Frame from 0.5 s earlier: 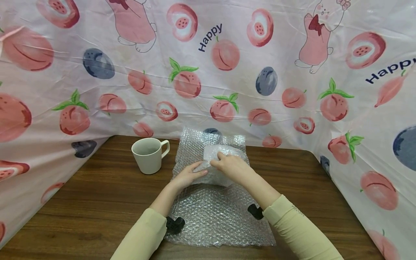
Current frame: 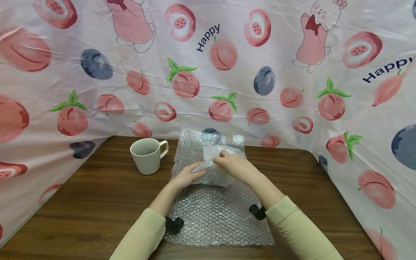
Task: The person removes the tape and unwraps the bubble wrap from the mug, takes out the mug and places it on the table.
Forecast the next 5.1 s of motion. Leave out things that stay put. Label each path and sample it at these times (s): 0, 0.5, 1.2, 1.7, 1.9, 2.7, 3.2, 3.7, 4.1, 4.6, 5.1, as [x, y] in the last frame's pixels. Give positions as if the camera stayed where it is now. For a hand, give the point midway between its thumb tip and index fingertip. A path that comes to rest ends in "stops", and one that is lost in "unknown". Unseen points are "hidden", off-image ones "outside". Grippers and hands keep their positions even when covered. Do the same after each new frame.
left hand: [199, 166] [198, 166] [197, 167] [196, 166] [196, 165] [203, 156] [205, 159] unknown
right hand: [212, 166] [209, 163] [214, 156] [218, 156] [219, 157] [226, 156] [224, 159] [226, 159] [233, 159] [245, 157] [248, 161]

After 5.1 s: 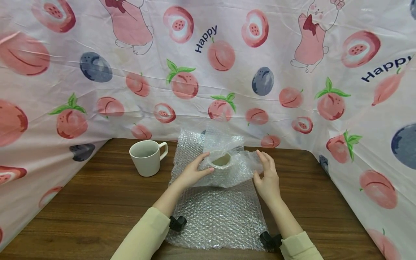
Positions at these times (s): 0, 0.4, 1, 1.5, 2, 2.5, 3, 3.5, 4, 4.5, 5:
bubble wrap sheet: [224, 168] [223, 168] [224, 168] [223, 168] [221, 169] [219, 169] [218, 169] stops
left hand: [204, 160] [204, 160] [204, 160] [201, 157] [190, 153] [174, 153] [168, 154] [170, 156] [176, 163] [177, 168] [176, 169]
right hand: [248, 162] [250, 164] [251, 170] [252, 168] [261, 166] [267, 172] [266, 175] [262, 179] [260, 179] [252, 178] [248, 180]

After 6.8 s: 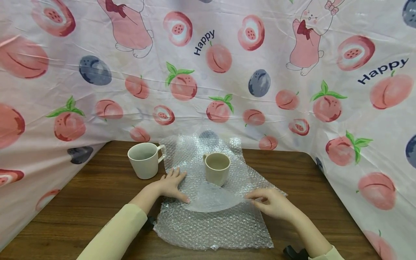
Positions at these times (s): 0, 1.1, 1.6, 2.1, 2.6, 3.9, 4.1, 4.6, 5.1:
bubble wrap sheet: [216, 181] [217, 186] stops

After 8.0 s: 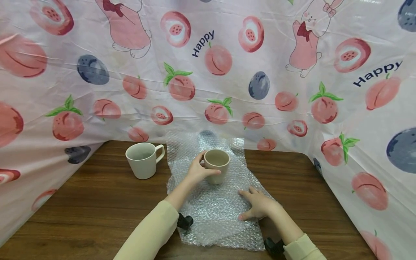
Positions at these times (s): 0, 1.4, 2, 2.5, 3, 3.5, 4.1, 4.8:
beige ceramic mug: [216, 167] [208, 166] [201, 165] [194, 164] [185, 164] [173, 166] [160, 171] [154, 180]
left hand: [207, 160] [199, 160] [193, 161] [185, 160] [177, 160] [164, 162] [151, 167] [144, 176]

